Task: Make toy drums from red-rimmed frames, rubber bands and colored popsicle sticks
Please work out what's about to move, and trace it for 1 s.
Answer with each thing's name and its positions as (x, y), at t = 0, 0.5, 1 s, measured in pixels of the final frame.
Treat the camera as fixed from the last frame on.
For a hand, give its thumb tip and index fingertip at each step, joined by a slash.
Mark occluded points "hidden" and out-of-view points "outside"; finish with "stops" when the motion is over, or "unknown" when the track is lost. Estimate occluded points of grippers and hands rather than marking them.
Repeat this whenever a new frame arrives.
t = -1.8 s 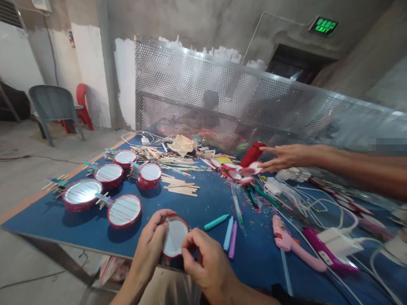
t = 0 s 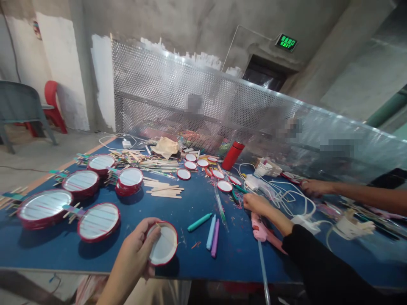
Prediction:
red-rimmed white drum frame: (162, 243) (161, 245) (164, 253)
left hand: (165, 227)/(162, 225) (164, 227)/(161, 225) (165, 233)/(166, 233)
right hand: (240, 202)/(241, 199) (182, 286)/(165, 281) (189, 205)/(193, 205)

